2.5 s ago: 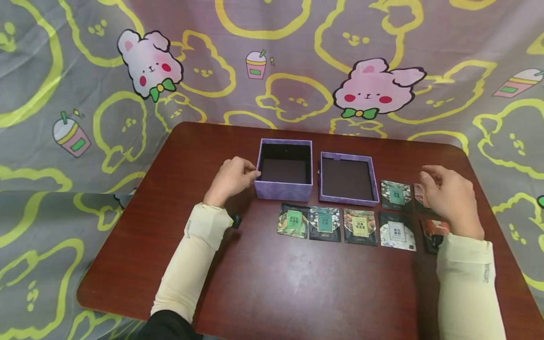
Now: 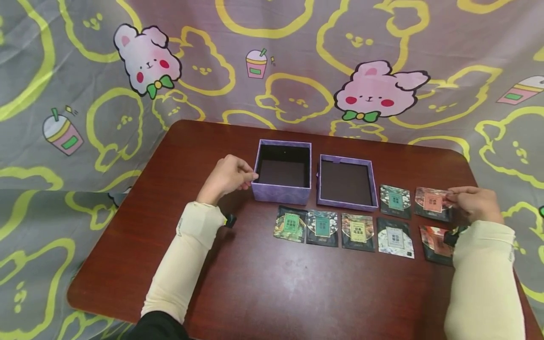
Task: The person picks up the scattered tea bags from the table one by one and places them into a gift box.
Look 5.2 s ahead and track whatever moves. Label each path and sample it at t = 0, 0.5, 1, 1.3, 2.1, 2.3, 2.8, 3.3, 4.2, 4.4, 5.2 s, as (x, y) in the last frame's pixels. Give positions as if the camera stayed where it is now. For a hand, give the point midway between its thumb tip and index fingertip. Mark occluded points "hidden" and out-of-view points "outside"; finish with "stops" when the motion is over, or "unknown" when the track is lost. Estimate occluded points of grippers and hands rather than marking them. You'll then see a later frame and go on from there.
pink-orange tea bag: hidden (437, 197) (426, 185) (416, 178) (369, 162) (362, 161) (337, 160) (307, 157) (289, 157) (288, 158) (277, 170)

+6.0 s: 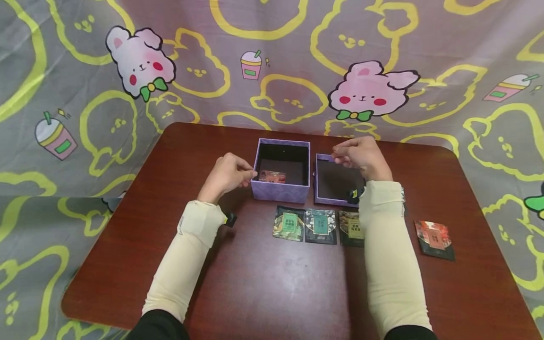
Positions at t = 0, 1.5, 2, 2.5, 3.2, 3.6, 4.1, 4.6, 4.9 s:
teal floral tea bag: (389, 196) (389, 196) (389, 196) (389, 196) (390, 197) (394, 197) (404, 184) (395, 176) (388, 170)
right hand: (335, 150) (403, 169) (404, 181) (400, 191) (403, 191) (408, 189) (417, 175) (409, 167) (402, 159)

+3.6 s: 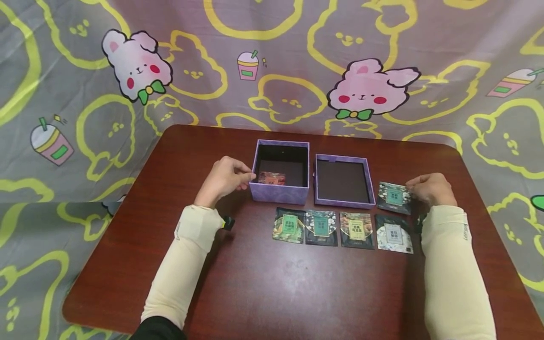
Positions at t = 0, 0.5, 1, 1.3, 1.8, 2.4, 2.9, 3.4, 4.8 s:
teal floral tea bag: (394, 197) (404, 184) (395, 176) (387, 170) (365, 162) (339, 158) (314, 157) (297, 157) (275, 173)
right hand: (410, 189) (419, 175) (410, 166) (403, 159) (379, 150) (351, 145) (328, 144) (309, 143) (292, 146)

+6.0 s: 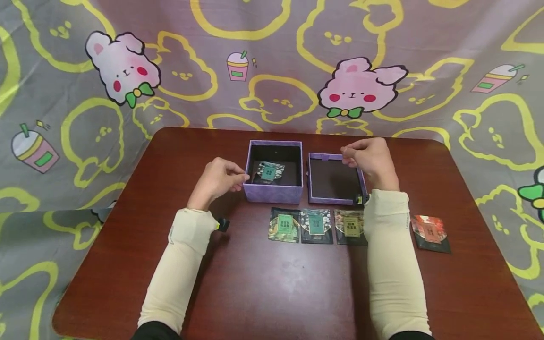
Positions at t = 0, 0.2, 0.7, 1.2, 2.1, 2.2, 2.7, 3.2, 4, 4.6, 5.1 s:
red and black tea bag: (431, 232) (431, 232) (431, 232) (431, 232) (431, 232) (429, 232) (434, 231) (434, 219) (404, 193) (370, 177) (350, 172)
right hand: (345, 151) (364, 155) (404, 170) (434, 195) (443, 223) (443, 222) (451, 221) (455, 208) (421, 181) (387, 165) (365, 160)

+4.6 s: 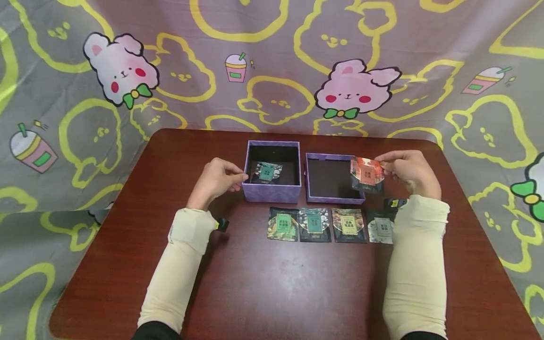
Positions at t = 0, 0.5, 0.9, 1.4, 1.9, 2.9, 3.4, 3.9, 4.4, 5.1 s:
red and black tea bag: (367, 175) (348, 170) (326, 166) (302, 162) (279, 156) (267, 174) stops
right hand: (383, 164) (361, 159) (341, 154) (315, 148) (293, 143) (298, 145) (325, 153) (356, 165) (387, 179) (398, 210)

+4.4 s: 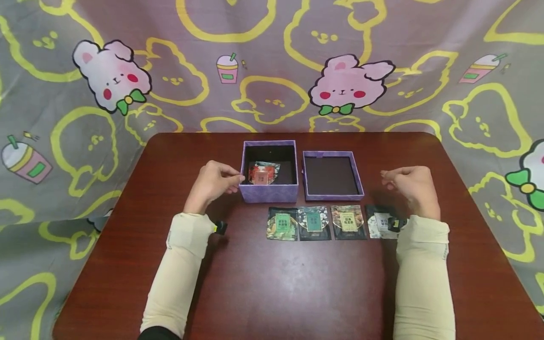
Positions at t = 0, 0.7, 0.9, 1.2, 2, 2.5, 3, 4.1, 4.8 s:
white and black tea bag: (382, 222) (382, 222) (382, 222) (388, 222) (394, 223) (397, 209) (389, 184) (330, 162) (295, 158)
right hand: (384, 175) (397, 206) (394, 211) (393, 213) (402, 206) (404, 192) (397, 167) (342, 143) (310, 140)

